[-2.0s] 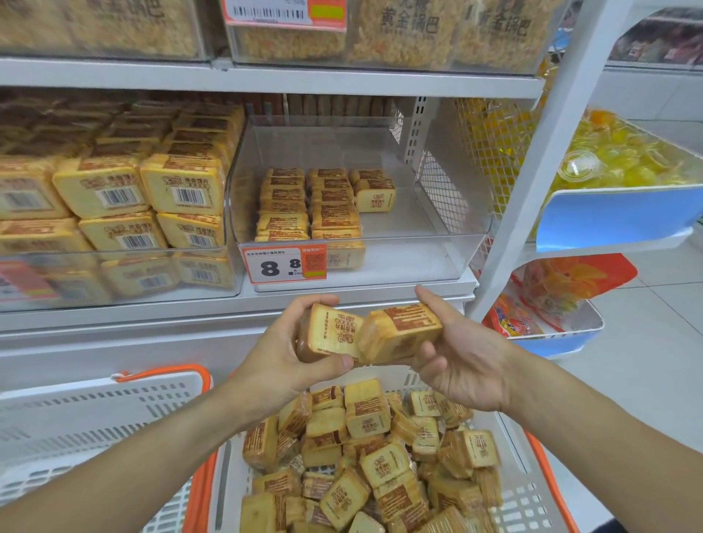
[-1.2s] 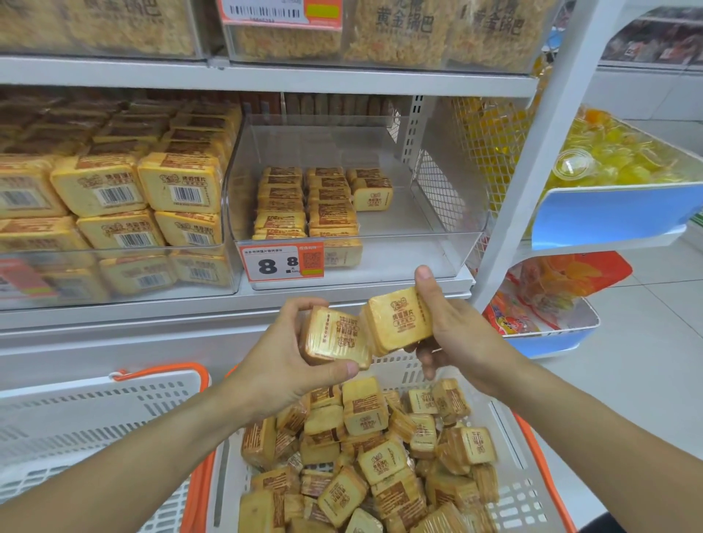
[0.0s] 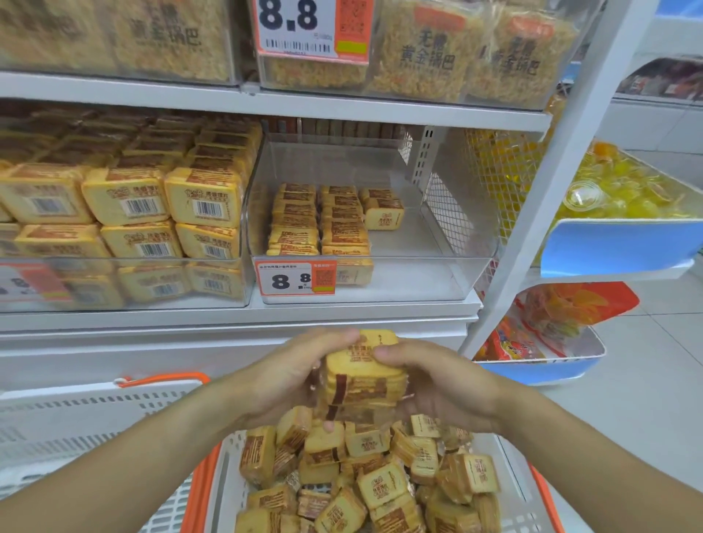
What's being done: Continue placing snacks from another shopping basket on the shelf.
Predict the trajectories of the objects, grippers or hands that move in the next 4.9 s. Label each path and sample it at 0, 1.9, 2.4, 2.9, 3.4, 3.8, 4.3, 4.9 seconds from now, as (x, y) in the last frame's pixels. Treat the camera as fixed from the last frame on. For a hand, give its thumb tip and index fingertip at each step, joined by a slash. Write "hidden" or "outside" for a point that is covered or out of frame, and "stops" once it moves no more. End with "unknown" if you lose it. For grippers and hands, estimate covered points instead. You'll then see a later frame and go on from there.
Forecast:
small yellow snack pack: (361, 404) (387, 218) stops
small yellow snack pack: (365, 365) (389, 237) stops
small yellow snack pack: hidden hidden (294, 523) (345, 388) (338, 364) (332, 368) (321, 357) (334, 370)
small yellow snack pack: hidden hidden hidden (399, 419) (415, 340) (395, 350) (405, 333) (375, 344)
left hand: (359, 329)/(380, 346) outside/(291, 508) (302, 515)/(297, 487) (338, 420)/(348, 379) (351, 403)/(342, 330) (355, 404)/(330, 333) (322, 326)/(355, 344) (326, 329)/(347, 344)
right hand: (372, 356)/(351, 362) (391, 520)/(394, 460) (367, 527)/(401, 500) (381, 425)/(415, 417) (414, 381)/(414, 327) (412, 388)/(386, 318) (407, 372)/(409, 319) (362, 373)/(383, 328)

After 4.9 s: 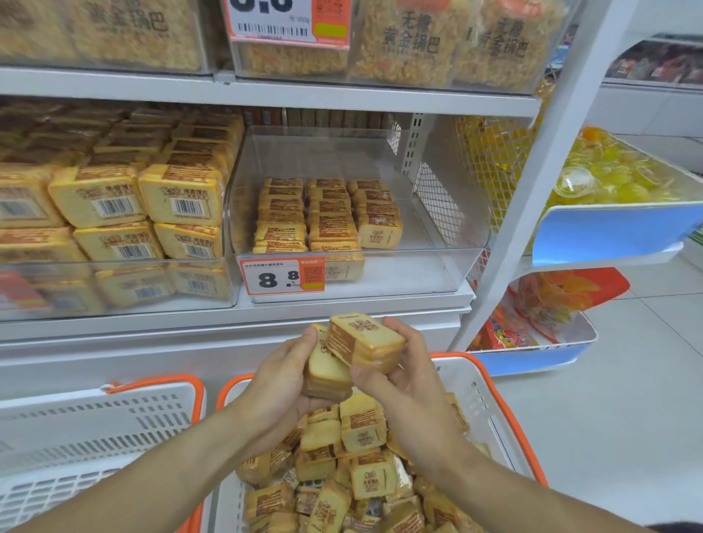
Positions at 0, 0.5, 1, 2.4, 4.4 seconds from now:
small yellow snack pack: (326, 368) (326, 401) (346, 311) (384, 236) (384, 236)
small yellow snack pack: (366, 342) (356, 382) (353, 344) (387, 261) (387, 261)
left hand: (316, 328)/(338, 341) (356, 394)/(347, 362) (311, 285)/(313, 275) (316, 338)/(323, 323) (322, 521)/(315, 507)
right hand: (354, 371)/(374, 325) (327, 420)/(362, 321) (347, 370)/(348, 304) (418, 217)/(411, 212) (352, 497)/(358, 507)

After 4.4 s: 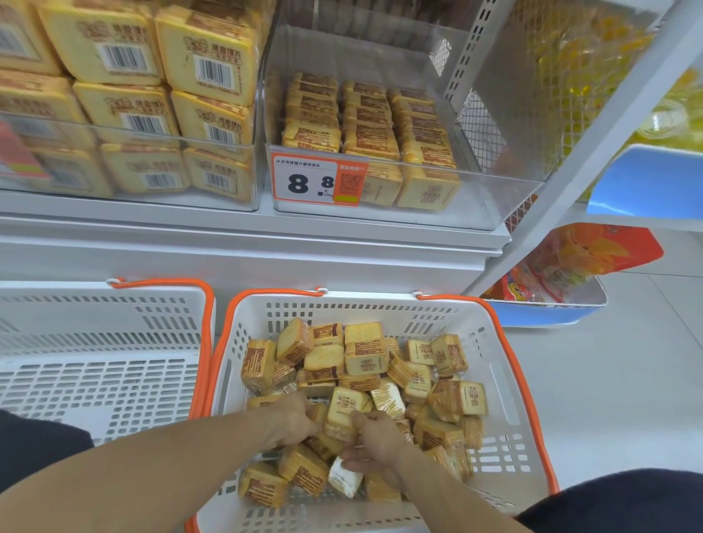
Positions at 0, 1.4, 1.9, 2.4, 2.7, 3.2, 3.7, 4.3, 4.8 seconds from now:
small yellow snack pack: hidden (329, 287) (359, 282) (380, 291) (485, 124) (461, 76) (443, 92) (436, 96) (440, 97)
small yellow snack pack: (346, 413) (431, 267) (411, 258) (397, 257) (461, 157) (457, 98) (448, 109) (440, 112) (447, 113)
left hand: (321, 430)/(316, 418) (337, 256)/(319, 253) (350, 232)/(364, 251) (410, 254)/(385, 237) (372, 186)/(376, 142) (348, 196)/(347, 132) (348, 210)/(343, 168) (333, 239)/(340, 168) (333, 238)/(341, 170)
right hand: (351, 414)/(355, 423) (456, 249)/(437, 258) (434, 252)/(431, 255) (405, 258)/(378, 257) (453, 175)/(473, 116) (461, 122)/(461, 64) (467, 114)/(455, 66) (443, 126)/(448, 76) (458, 121)/(444, 83)

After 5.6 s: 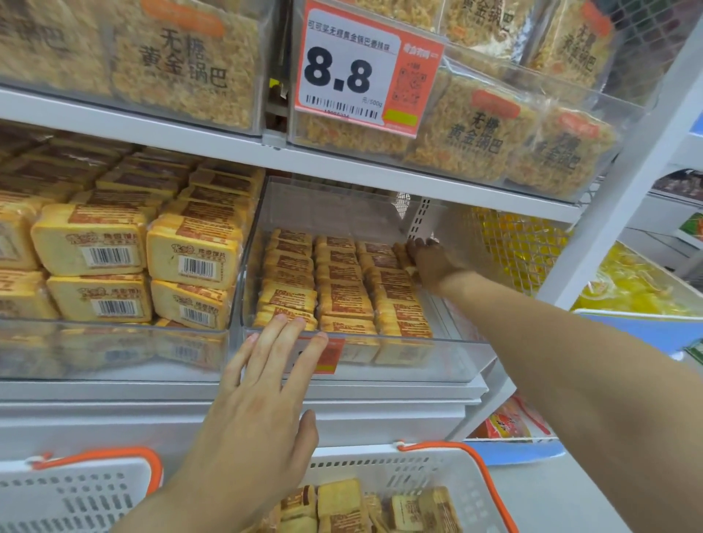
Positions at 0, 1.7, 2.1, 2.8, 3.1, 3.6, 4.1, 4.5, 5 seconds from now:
small yellow snack pack: (410, 267) (424, 269) stops
small yellow snack pack: hidden hidden outside (452, 515) (430, 510) (419, 468) (421, 440) (456, 341) (428, 268)
small yellow snack pack: hidden outside outside (493, 442) (487, 461) (485, 450) (447, 441) (455, 377) (432, 291)
left hand: (308, 416)/(318, 343) outside outside (472, 490)/(465, 499) outside/(431, 473) (443, 471)/(402, 441) (492, 434)/(439, 419) (471, 347)/(419, 311) (387, 383)/(358, 316)
right hand: (413, 276)/(411, 249) outside (447, 513)/(444, 517) (508, 482)/(494, 420) (516, 508)/(515, 453) (506, 519)/(498, 418) (465, 499)/(457, 407) (482, 409)/(448, 333) (437, 293)/(426, 263)

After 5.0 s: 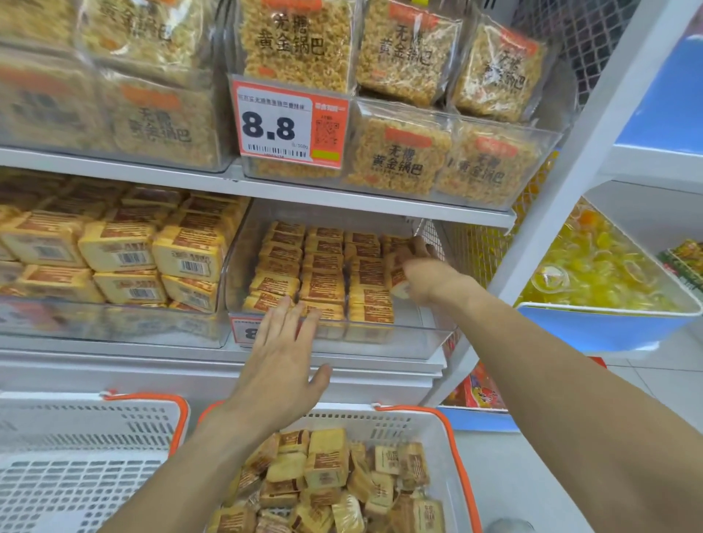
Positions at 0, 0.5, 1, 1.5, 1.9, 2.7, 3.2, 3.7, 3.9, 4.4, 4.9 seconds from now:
small yellow snack pack: (402, 279) (399, 289) (406, 295) stops
small yellow snack pack: hidden hidden hidden hidden hidden outside (324, 417) (334, 411) (337, 418) (333, 406) (335, 465)
small yellow snack pack: hidden hidden hidden hidden hidden outside (415, 423) (419, 394) (412, 396) (382, 393) (332, 497)
left hand: (332, 358)/(319, 304) (328, 361)/(317, 315) (327, 360)/(330, 341) outside outside outside (326, 396)/(337, 408) (337, 423)/(331, 382) (352, 423)/(329, 383) (337, 360)/(363, 395) (352, 514)/(352, 438)
right hand: (400, 283)/(400, 254) (396, 287)/(406, 257) (395, 308)/(391, 305) outside outside outside (421, 378)/(403, 409) (428, 400)/(410, 373) (423, 409)/(406, 366) (390, 421)/(383, 364) (345, 495)/(333, 390)

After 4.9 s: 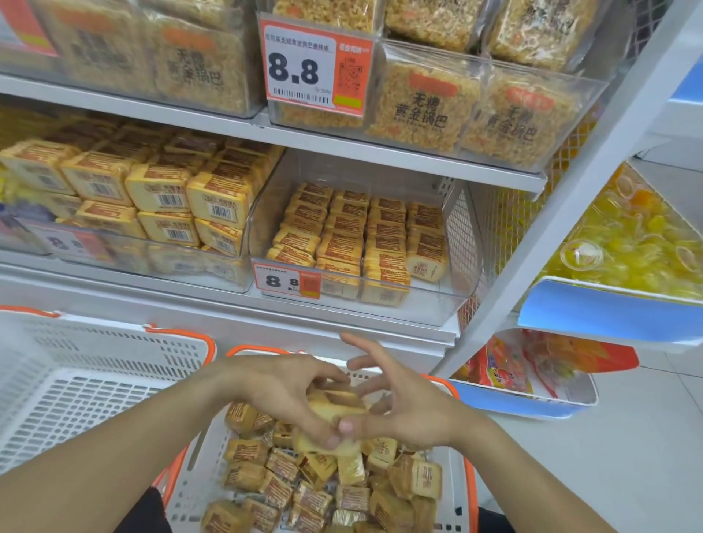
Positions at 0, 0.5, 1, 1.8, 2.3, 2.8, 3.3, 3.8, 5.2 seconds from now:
small yellow snack pack: (335, 402) (419, 272) (436, 251) (432, 260) (429, 269) (424, 268) hidden hidden (432, 263)
small yellow snack pack: (328, 428) (414, 304) (439, 275) (438, 281) (438, 298) (432, 300) (422, 302) hidden (429, 290)
left hand: (344, 443)/(355, 385) (349, 314)/(342, 256) (330, 320)/(338, 267) (328, 317)/(337, 273) (327, 317)/(336, 275) (334, 288)/(337, 275) (346, 291)/(346, 262) (351, 276)/(341, 263) outside
right hand: (340, 426)/(339, 335) (406, 320)/(412, 254) (435, 290)/(420, 238) (443, 269)/(438, 266) (429, 284)/(435, 270) (425, 285)/(421, 276) (416, 285)/(417, 278) (377, 278)/(383, 266) outside

